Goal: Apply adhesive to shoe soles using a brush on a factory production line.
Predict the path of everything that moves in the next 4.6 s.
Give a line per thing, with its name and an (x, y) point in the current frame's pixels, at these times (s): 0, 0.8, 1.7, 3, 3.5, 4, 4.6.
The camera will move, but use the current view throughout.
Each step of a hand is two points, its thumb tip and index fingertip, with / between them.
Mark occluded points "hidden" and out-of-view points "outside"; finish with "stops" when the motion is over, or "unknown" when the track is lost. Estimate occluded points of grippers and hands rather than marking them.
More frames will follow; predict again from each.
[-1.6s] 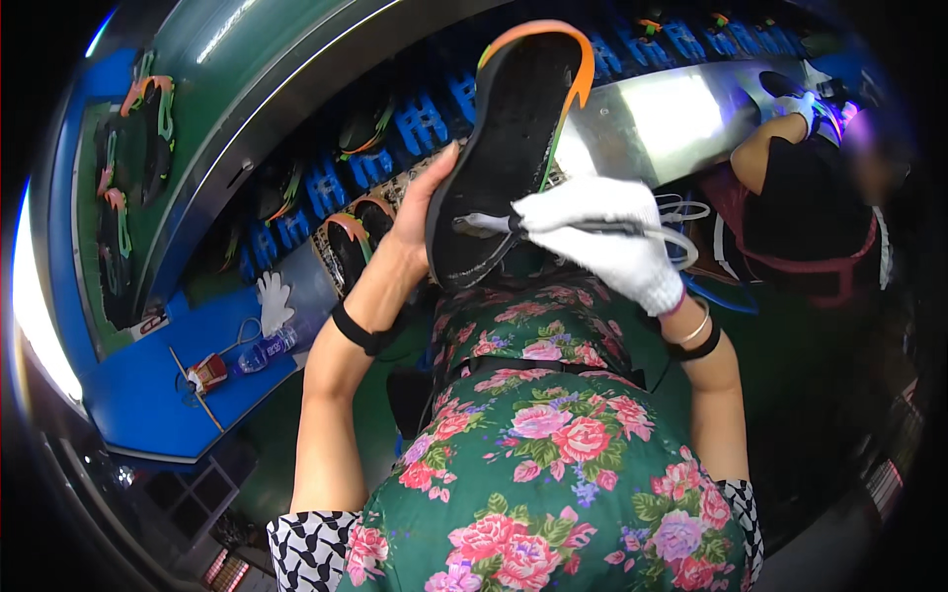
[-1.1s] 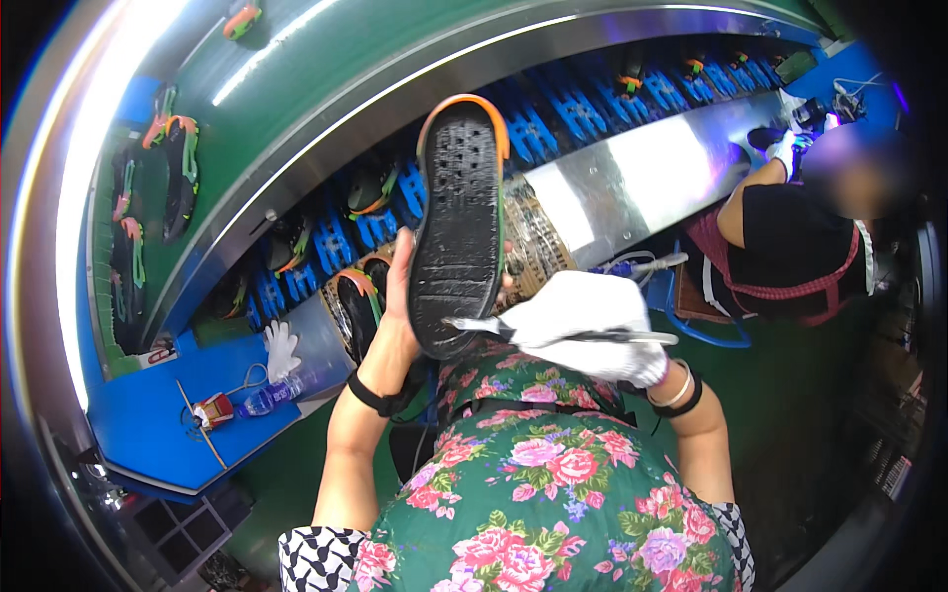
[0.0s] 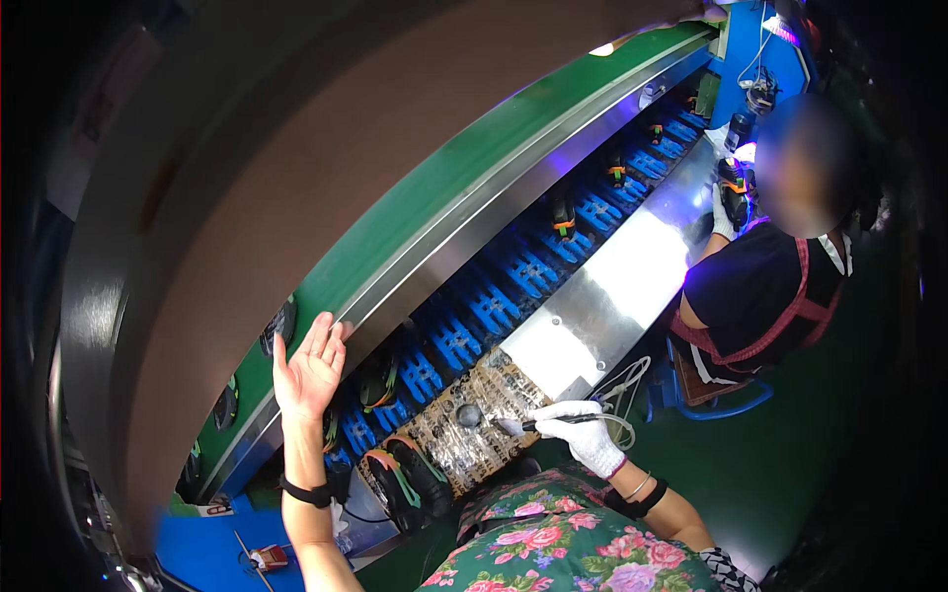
glue brush with feed tube: (536, 425) (576, 405) (521, 413) (449, 440) (439, 442) (451, 463) (462, 480)
black sole with orange-green trim: hidden (421, 142) (400, 364) (483, 449) (468, 410) (459, 412) (443, 423)
left hand: (276, 331)/(323, 311) (422, 134)/(414, 142) (400, 374)/(409, 371) (423, 454)/(480, 415) (424, 445)/(481, 410) (424, 442)/(479, 418) (405, 438)/(489, 424)
right hand: (542, 428)/(536, 418) (580, 408)/(574, 399) (536, 422)/(526, 417) (470, 488)/(444, 472) (468, 482)/(443, 470) (478, 489)/(463, 478) (489, 502)/(474, 492)

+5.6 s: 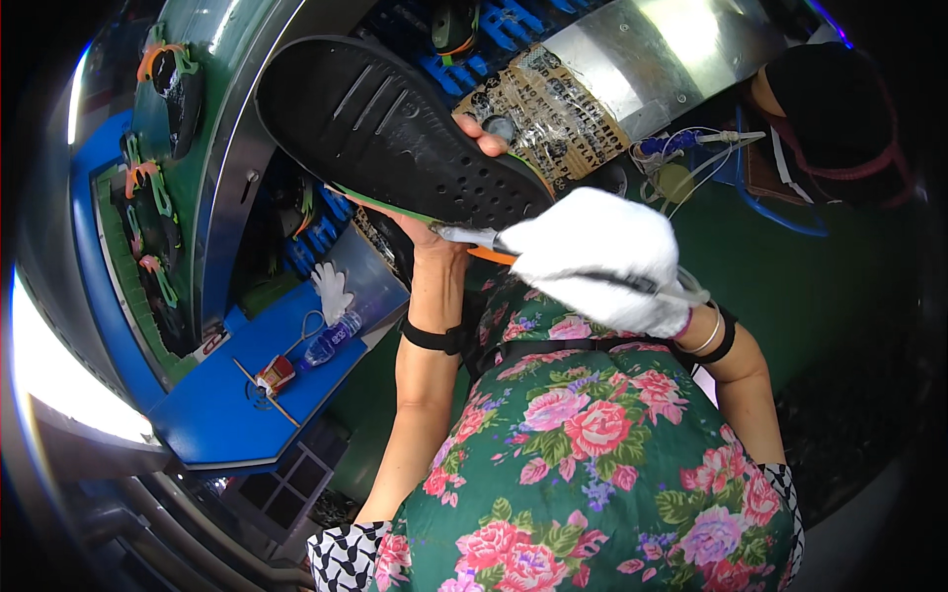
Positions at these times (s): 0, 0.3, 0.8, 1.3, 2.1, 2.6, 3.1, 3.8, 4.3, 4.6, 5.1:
glue brush with feed tube: (498, 241) (503, 237) (523, 225) (525, 241) (528, 246) (527, 246) (540, 249) (554, 239) (548, 247) (542, 267) (558, 228)
black sole with orange-green trim: (407, 145) (400, 142) (388, 141) (386, 135) (405, 122) (416, 118) (412, 117) (406, 92) (426, 92) (472, 94) (570, 115)
left hand: (346, 183)/(452, 123) (340, 185)/(446, 121) (322, 194)/(438, 113) (322, 190)/(440, 110) (343, 174)/(473, 106) (329, 175)/(474, 89) (365, 171)/(485, 100) (370, 126)/(495, 88) (327, 123)/(495, 71) (367, 84)/(521, 68) (464, 59)/(584, 89)
right hand: (540, 277)/(528, 265) (543, 277)/(526, 262) (558, 255)/(547, 238) (562, 271)/(552, 253) (566, 295)/(555, 285) (572, 297)/(558, 285) (575, 305)/(559, 294) (595, 270)/(590, 258) (598, 292)/(584, 272) (591, 294)/(575, 279) (602, 275)/(578, 266)

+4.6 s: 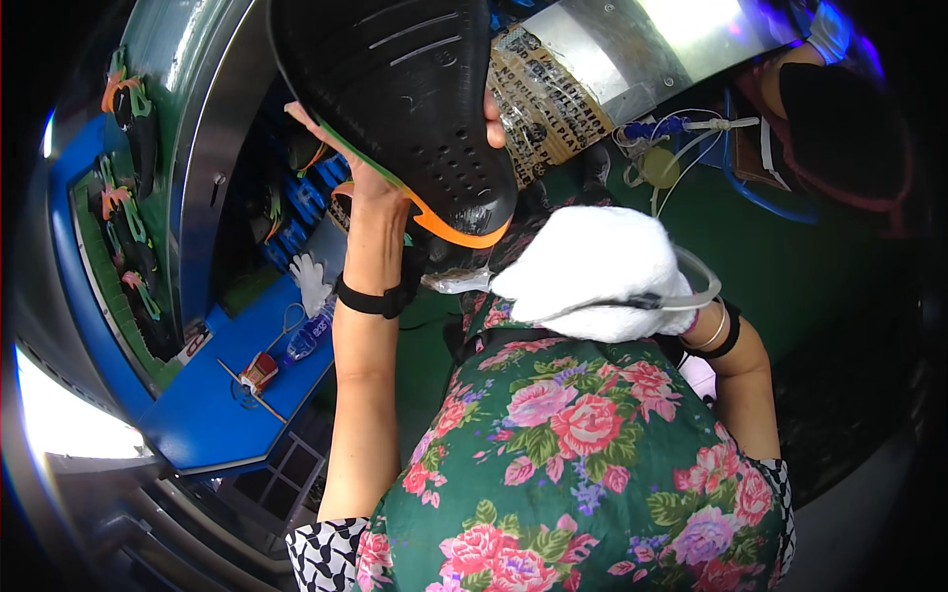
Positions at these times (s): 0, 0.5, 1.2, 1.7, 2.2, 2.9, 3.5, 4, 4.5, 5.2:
glue brush with feed tube: (486, 281) (508, 235) (546, 135) (521, 164) (497, 114) (465, 78) (474, 95) (458, 180) (484, 161) (479, 239)
black sole with orange-green trim: (407, 101) (522, 111) (506, 127) (499, 147) (492, 122) (496, 115) (420, 96) (410, 63) (385, 77) (400, 74)
left hand: (298, 103)/(461, 66) (400, 62)/(540, 80) (453, 97)/(527, 98) (439, 149)/(495, 127) (412, 142)/(509, 106) (439, 142)/(520, 113) (363, 114)/(486, 50) (352, 85)/(474, 17) (338, 94)/(441, 15) (314, 112)/(460, 20)
right hand: (541, 307)/(518, 296) (556, 282)/(527, 276) (579, 149)/(570, 126) (559, 188)/(549, 175) (558, 175)/(541, 150) (531, 201)/(491, 144) (531, 179)/(513, 154) (520, 246)/(498, 221) (530, 225)/(524, 207) (529, 277)/(517, 270)

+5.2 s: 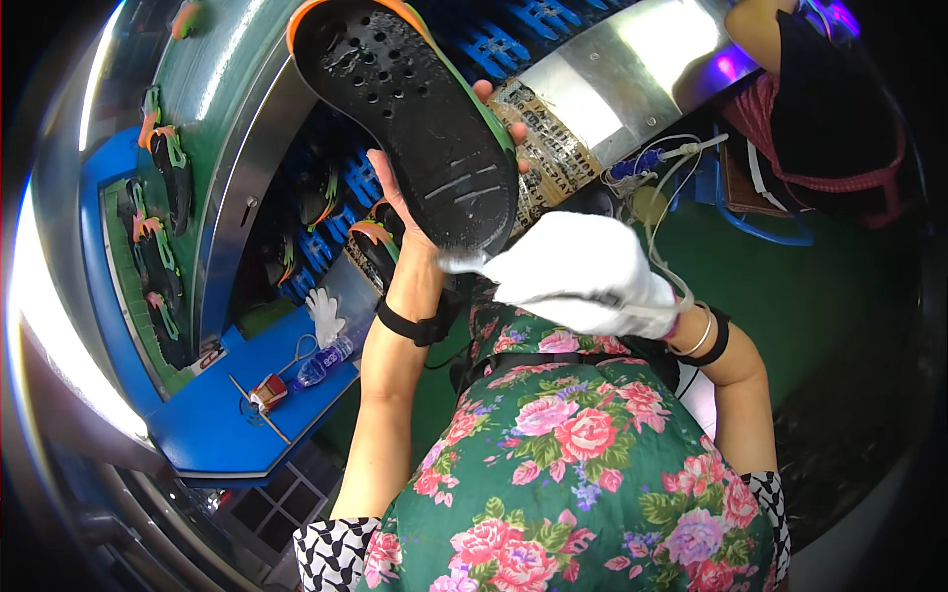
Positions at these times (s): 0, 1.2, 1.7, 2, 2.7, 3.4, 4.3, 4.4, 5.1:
glue brush with feed tube: (481, 263) (487, 268) (494, 259) (540, 71) (593, 207) (577, 178) (613, 150) (611, 149) (631, 121)
black sole with orange-green trim: (419, 126) (507, 135) (479, 127) (500, 163) (283, 153) (204, 53) stops
left hand: (348, 152)/(468, 79) (432, 143)/(484, 137) (406, 136)/(473, 117) (447, 154)/(521, 145) (222, 276)/(318, 118) (216, 100)/(279, 35) unknown
right hand: (523, 296)/(512, 288) (530, 307)/(506, 308) (522, 268)/(515, 259) (561, 119)/(545, 100) (623, 225)/(613, 198) (596, 180)/(587, 163) (628, 158)/(621, 144) (628, 157)/(620, 141) (661, 135)/(645, 108)

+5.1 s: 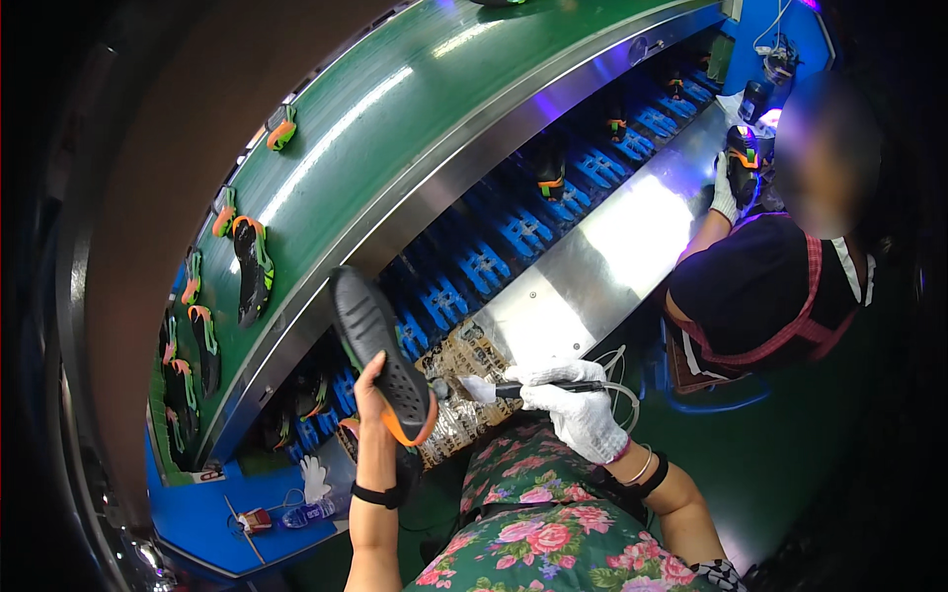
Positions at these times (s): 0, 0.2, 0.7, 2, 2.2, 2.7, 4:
glue brush with feed tube: (507, 389) (497, 395) (485, 391) (483, 369) (506, 349) (517, 349) (507, 386)
black sole with orange-green trim: (381, 352) (437, 374) (469, 387) (495, 359) (496, 356) hidden (497, 340)
left hand: (376, 353)/(395, 357) (430, 391)/(466, 366) (417, 380)/(458, 360) (439, 379)/(484, 354) (434, 376)/(486, 351) unknown
right hand: (528, 395)/(518, 379) (526, 400)/(512, 385) (504, 407)/(497, 386) (513, 407)/(501, 385) (518, 403)/(507, 378) (527, 406)/(518, 382) (530, 412)/(526, 400)

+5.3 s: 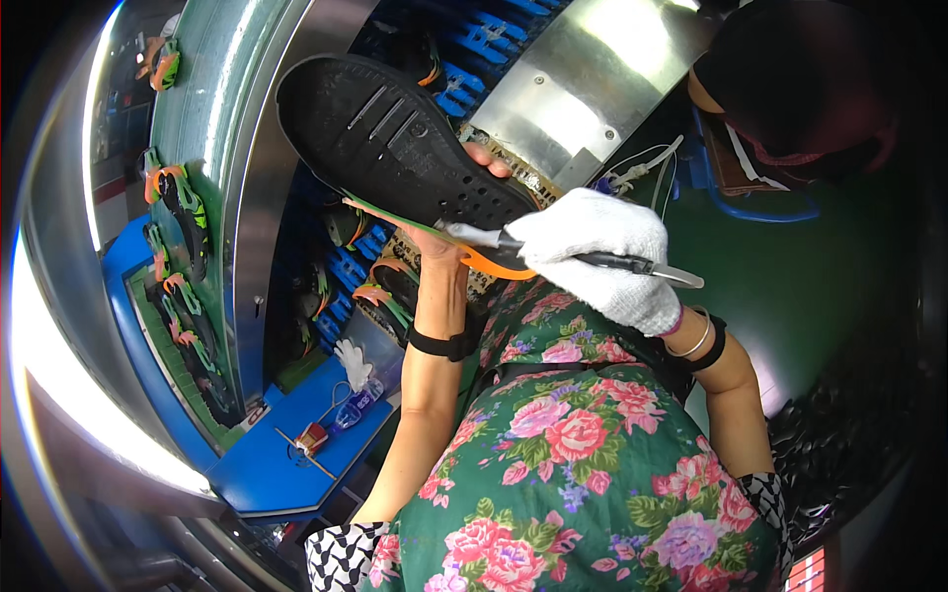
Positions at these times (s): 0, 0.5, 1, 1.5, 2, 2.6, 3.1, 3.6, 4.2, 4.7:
glue brush with feed tube: (507, 240) (507, 249) (520, 240) (531, 231) (514, 230) (554, 211) (567, 221) (552, 211) (537, 268) (516, 253)
black sole with orange-green trim: (407, 163) (397, 158) (389, 150) (385, 135) (402, 127) (415, 116) (421, 112) (451, 107) (549, 135) (544, 145)
left hand: (360, 208)/(451, 136) (349, 205)/(438, 134) (341, 206)/(444, 125) (345, 194)/(451, 117) (346, 182)/(465, 105) (352, 179)/(466, 95) (380, 176)/(480, 97) (386, 137)/(496, 99) (451, 87)/(570, 115) (476, 86)/(543, 120)
right hand: (539, 264)/(531, 246) (540, 275)/(535, 261) (552, 261)/(547, 246) (564, 251)/(557, 236) (552, 276)/(540, 261) (592, 253)/(591, 242) (598, 235)/(594, 224) (584, 254)/(570, 242) (593, 294)/(573, 286) (567, 271)/(560, 268)

